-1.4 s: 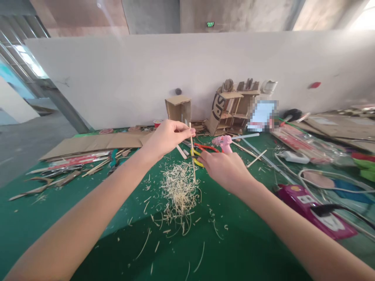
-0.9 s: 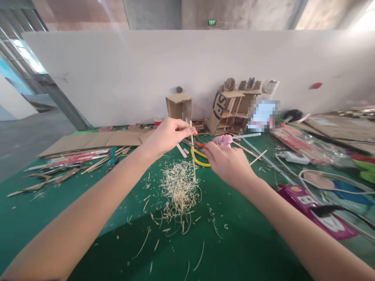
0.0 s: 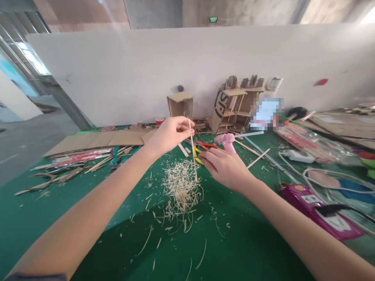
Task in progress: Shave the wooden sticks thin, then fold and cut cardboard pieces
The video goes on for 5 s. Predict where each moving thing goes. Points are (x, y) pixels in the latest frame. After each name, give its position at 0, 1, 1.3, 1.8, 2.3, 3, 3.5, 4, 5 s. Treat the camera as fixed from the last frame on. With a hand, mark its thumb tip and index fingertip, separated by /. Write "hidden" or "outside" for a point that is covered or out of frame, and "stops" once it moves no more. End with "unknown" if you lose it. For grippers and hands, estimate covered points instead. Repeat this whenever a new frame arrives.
slim metal craft knife: (199, 155) (195, 162) (195, 159) (196, 159) (196, 156) (196, 184) (196, 183) (196, 176) (197, 178)
left hand: (194, 131)/(195, 130) (188, 131)/(190, 126) (187, 132)/(191, 125) (187, 132)/(192, 123) (192, 131)/(195, 123) (189, 131)/(189, 125) (188, 131)/(190, 125) (188, 132)/(190, 125) (188, 136)/(193, 127)
right hand: (205, 158)/(202, 157) (211, 167)/(194, 162) (213, 164)/(194, 160) (214, 168)/(196, 165) (213, 165)/(195, 160) (216, 184)/(196, 179) (216, 184)/(196, 178) (212, 177)/(195, 172) (212, 179)/(194, 174)

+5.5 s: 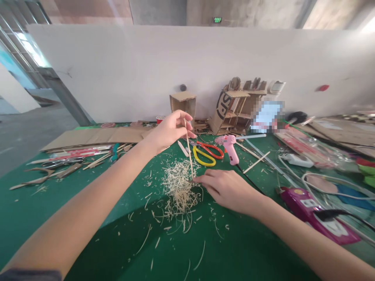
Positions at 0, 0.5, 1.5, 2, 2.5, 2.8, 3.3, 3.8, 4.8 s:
thin shaved wooden stick: (189, 150) (204, 144) (193, 149) (188, 149) stops
slim metal craft knife: (196, 181) (229, 156) (205, 167) (195, 159) (194, 164) (196, 152) (193, 164) (194, 162) (195, 151)
left hand: (189, 130)/(191, 121) (185, 130)/(180, 127) (201, 134)/(198, 133) (194, 140)/(191, 137) (194, 140)/(190, 139) (194, 142)/(190, 139) (194, 141)/(188, 138) (196, 140)/(187, 139) (196, 138)/(187, 138)
right hand: (209, 183)/(194, 180) (222, 157)/(223, 160) (216, 167)/(204, 166) (207, 164)/(192, 158) (207, 169)/(191, 164) (208, 160)/(194, 156) (206, 168)/(192, 165) (208, 168)/(193, 164) (209, 159)/(195, 154)

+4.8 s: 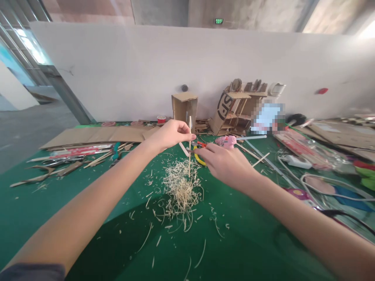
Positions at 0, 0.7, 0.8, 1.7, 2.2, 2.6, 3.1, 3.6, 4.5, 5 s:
thin shaved wooden stick: (190, 148) (190, 148) (190, 148) (192, 147) (191, 147) (188, 146) (190, 146) (189, 147) (171, 162) (171, 162)
slim metal craft knife: (196, 151) (197, 156) (197, 154) (196, 165) (194, 170) (193, 175) (193, 176) (192, 176) (209, 185) (210, 185)
left hand: (198, 138)/(189, 138) (196, 140)/(191, 138) (196, 140)/(191, 138) (195, 139)/(192, 138) (195, 138)/(192, 137) (191, 136)/(189, 138) (194, 137)/(193, 139) (191, 137)/(193, 139) (181, 147)/(177, 150) (165, 149)/(162, 151)
right hand: (210, 159)/(196, 154) (207, 162)/(195, 159) (207, 161)/(195, 158) (208, 173)/(195, 170) unknown

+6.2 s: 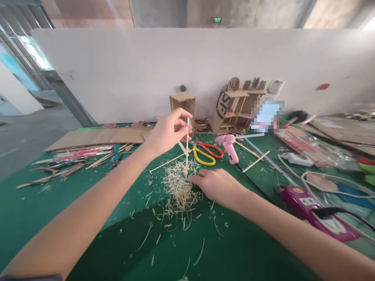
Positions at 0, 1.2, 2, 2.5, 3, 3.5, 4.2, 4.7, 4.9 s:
thin wooden stick: (187, 146) (185, 148) (185, 149) (212, 147) (192, 148) (183, 144) (185, 146) (192, 141) (200, 138)
slim metal craft knife: (190, 180) (190, 151) (189, 183) (241, 131) (218, 155) (196, 160) (193, 159) (199, 167) (206, 164)
left hand: (193, 128)/(192, 121) (188, 130)/(191, 120) (190, 130)/(192, 123) (203, 153)/(201, 158) (174, 141)/(171, 142) (186, 125)/(186, 129) (186, 125)/(190, 118) (193, 125)/(195, 122) (199, 125)/(197, 125)
right hand: (209, 180)/(190, 176) (205, 161)/(189, 157) (197, 183)/(188, 184) (227, 136)/(228, 121) (209, 157)/(211, 161) (200, 163)/(195, 159) (197, 161)/(193, 164) (195, 170)/(196, 163) (208, 163)/(205, 160)

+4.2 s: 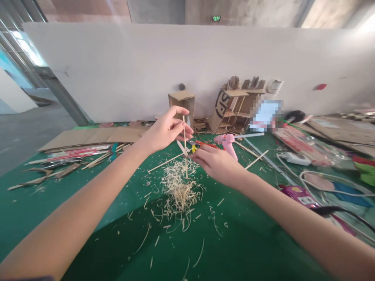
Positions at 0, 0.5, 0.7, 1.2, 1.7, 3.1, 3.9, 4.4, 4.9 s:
thin shaved wooden stick: (167, 162) (167, 162) (167, 162) (173, 159) (177, 157) stops
thin wooden stick: (185, 145) (193, 140) (201, 137) hidden hidden (166, 149) stops
slim metal craft knife: (193, 158) (200, 166) (207, 163) (203, 171) (200, 163) (204, 165) (219, 167) (219, 166) (222, 167)
flat cardboard piece: (148, 134) (148, 134) (148, 134) (148, 134) (148, 134) (158, 137) (162, 132) (168, 126) (174, 139)
left hand: (186, 123)/(190, 116) (193, 123)/(196, 121) (200, 123)/(198, 123) (184, 167)/(183, 159) (176, 158)/(171, 162) (152, 141)/(141, 141) unknown
right hand: (197, 161)/(193, 163) (195, 169)/(196, 162) (208, 162)/(205, 159) (214, 167)/(203, 166) (201, 162)/(195, 160) (212, 168)/(206, 165) (233, 175)/(222, 171) (234, 176)/(222, 172) (219, 167)/(217, 161)

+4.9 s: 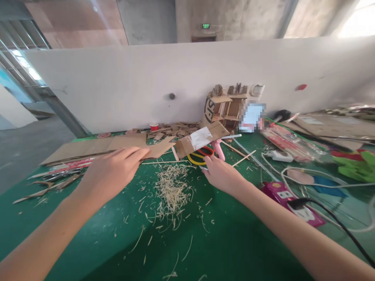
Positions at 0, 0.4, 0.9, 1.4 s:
flat cardboard piece: (156, 149) (143, 158) (148, 181) (156, 174)
open cardboard box with white label: (200, 140) (197, 136) (169, 133) (157, 133)
left hand: (136, 160)/(148, 151) (126, 174)/(135, 163) (124, 191)/(140, 185) (134, 182)/(151, 175)
right hand: (206, 169)/(205, 164) (188, 149)/(190, 138) (177, 144)/(165, 130) (175, 132)/(169, 124)

